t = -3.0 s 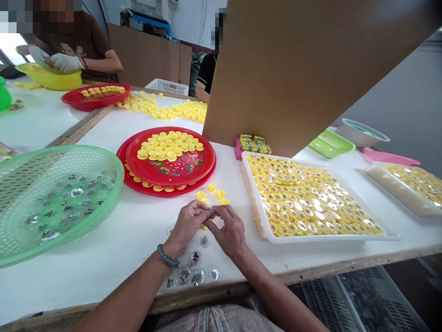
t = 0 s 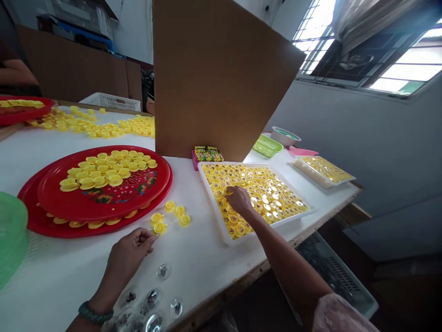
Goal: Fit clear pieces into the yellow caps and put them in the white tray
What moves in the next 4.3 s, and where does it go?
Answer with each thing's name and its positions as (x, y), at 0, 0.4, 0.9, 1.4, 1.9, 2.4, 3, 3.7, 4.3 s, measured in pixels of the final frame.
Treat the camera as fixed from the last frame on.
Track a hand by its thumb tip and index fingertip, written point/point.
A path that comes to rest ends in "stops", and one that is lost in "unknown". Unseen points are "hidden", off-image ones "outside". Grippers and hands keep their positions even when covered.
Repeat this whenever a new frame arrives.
yellow cap: (160, 228) (160, 228) (160, 228) (160, 228) (160, 228) (160, 228) (160, 228) (160, 233) (164, 237)
clear printed disc: hidden hidden (162, 265) (164, 262) (169, 238) (165, 235) (167, 237) (178, 233) (170, 231)
right hand: (227, 194)/(226, 188) (190, 240)/(182, 233) (172, 262)/(167, 266) (167, 265)/(161, 270) (174, 232)/(173, 239) (171, 234)/(171, 235) (164, 246)/(161, 233) (176, 239)/(172, 229) (175, 235)/(166, 228)

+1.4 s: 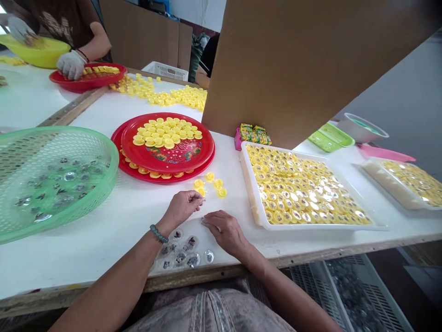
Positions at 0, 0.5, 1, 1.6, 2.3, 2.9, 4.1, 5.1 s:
yellow cap: (200, 192) (200, 192) (200, 192) (200, 192) (201, 197) (204, 201) (203, 206) (281, 177)
clear printed disc: (204, 220) (212, 203) (209, 199) (210, 202) (218, 201) (210, 198) (203, 205) (281, 177)
left hand: (204, 199)/(205, 201) (210, 204)/(211, 199) (208, 199)/(203, 191) (205, 198)/(201, 190) (197, 200)/(207, 194) (199, 205)/(210, 188) (205, 201)/(205, 193) (205, 192)/(199, 190)
right hand: (206, 224)/(201, 225) (217, 199)/(215, 204) (215, 199)/(215, 201) (206, 208)/(205, 196) (215, 206)/(213, 197) (215, 202)/(207, 194) (204, 207)/(203, 205) (280, 179)/(279, 173)

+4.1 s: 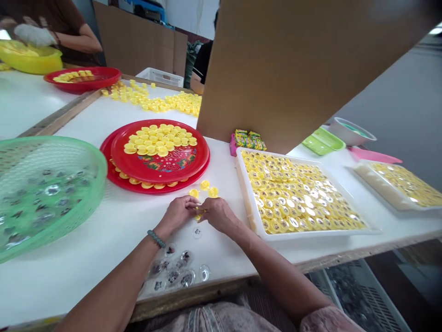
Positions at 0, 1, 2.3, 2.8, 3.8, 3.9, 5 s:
yellow cap: (198, 217) (277, 183) hidden hidden hidden hidden hidden
yellow cap: (217, 200) (217, 200) (199, 210) stops
clear printed disc: (198, 215) (277, 183) hidden hidden hidden hidden hidden
clear printed disc: (198, 232) (198, 232) (205, 229) (205, 209) (200, 217) (199, 216) (200, 210)
left hand: (200, 212)/(200, 203) (200, 202)/(194, 200) (199, 214)/(201, 205) (205, 211)/(205, 204) (204, 219)/(202, 202) (203, 216)/(201, 201) (193, 210)/(198, 204)
right hand: (200, 218)/(198, 215) (275, 186)/(275, 180) (208, 229)/(204, 225) (210, 210)/(207, 214) (200, 228)/(192, 215) (201, 226)/(194, 215) (201, 215)/(197, 207)

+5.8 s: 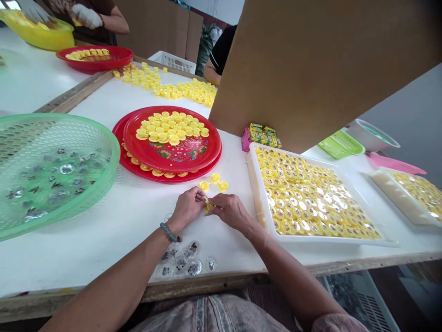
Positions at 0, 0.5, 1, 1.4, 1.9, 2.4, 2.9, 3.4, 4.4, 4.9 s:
yellow cap: (209, 207) (208, 208) (211, 211) (217, 211) (296, 183) hidden hidden hidden hidden hidden
yellow cap: (204, 185) (204, 185) (204, 185) (204, 185) (204, 185) (204, 185) (204, 185) (211, 179) (209, 189) (207, 194)
clear printed disc: (209, 206) (208, 207) (211, 211) (217, 211) (296, 183) hidden hidden hidden hidden hidden
clear printed disc: hidden hidden hidden hidden hidden hidden hidden (201, 254) (234, 219) (221, 212)
left hand: (205, 203)/(206, 198) (209, 204)/(207, 197) (213, 205)/(208, 200) (215, 203)/(208, 199) (193, 192)/(189, 190) (197, 195)/(197, 191) (198, 194)/(202, 183) (210, 197)/(213, 186) (212, 192)/(213, 189) (225, 213)/(222, 203)
right hand: (209, 211)/(208, 208) (207, 214)/(208, 208) (207, 214)/(209, 205) (215, 218)/(218, 208) (296, 186)/(296, 179) (250, 215)/(240, 208) (198, 252)/(192, 257) (202, 261)/(198, 255) (228, 229)/(233, 214) (224, 219)/(226, 202)

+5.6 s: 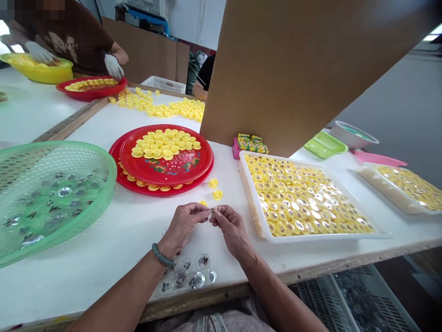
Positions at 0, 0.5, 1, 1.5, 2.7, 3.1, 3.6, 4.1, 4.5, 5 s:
yellow cap: (202, 203) (202, 203) (205, 212) (206, 214) (209, 220) (209, 219) (298, 184) (292, 181) hidden hidden
clear printed disc: (212, 215) (213, 219) (217, 214) (208, 213) (210, 219) (210, 219) (300, 184) (293, 181) hidden hidden
left hand: (211, 211)/(211, 211) (211, 213)/(211, 214) (202, 214)/(209, 206) (202, 216)/(207, 212) (213, 216)/(205, 212) (215, 218)/(206, 216) unknown
right hand: (217, 210)/(215, 212) (214, 225)/(211, 214) (212, 219)/(214, 212) (209, 217)/(204, 208) (206, 224)/(210, 218) (206, 228)/(213, 223) (297, 191)/(292, 181) (296, 190)/(291, 178) (232, 230)/(222, 225) (209, 253)/(203, 240)

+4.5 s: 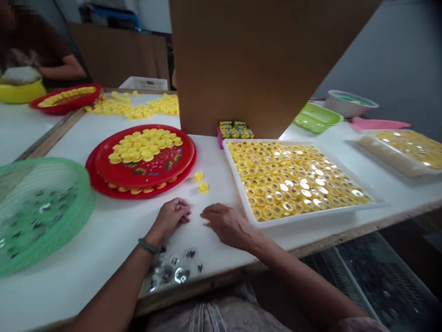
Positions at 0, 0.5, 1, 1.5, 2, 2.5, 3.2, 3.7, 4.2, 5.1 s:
yellow cap: (204, 187) (204, 187) (204, 187) (204, 187) (204, 187) (205, 187) (206, 194) (194, 203) (195, 213) (194, 213)
clear printed disc: hidden (195, 242) (193, 202) (195, 203) (199, 202) (211, 190) (208, 192) (196, 203) (194, 211) (193, 212)
left hand: (194, 205)/(190, 207) (193, 206)/(190, 208) (193, 202)/(192, 199) (195, 201)/(196, 201) (198, 198)/(196, 201) (197, 187)/(201, 183) (196, 191)/(201, 188) (192, 204)/(196, 199) (190, 210)/(191, 202) (190, 210)/(192, 199)
right hand: (211, 223)/(201, 219) (194, 247)/(186, 235) (194, 206)/(192, 201) (197, 202)/(196, 203) (198, 206)/(197, 200) (211, 193)/(209, 184) (212, 195)/(206, 186) (202, 207)/(196, 200) (196, 215)/(189, 211) (196, 214)/(191, 212)

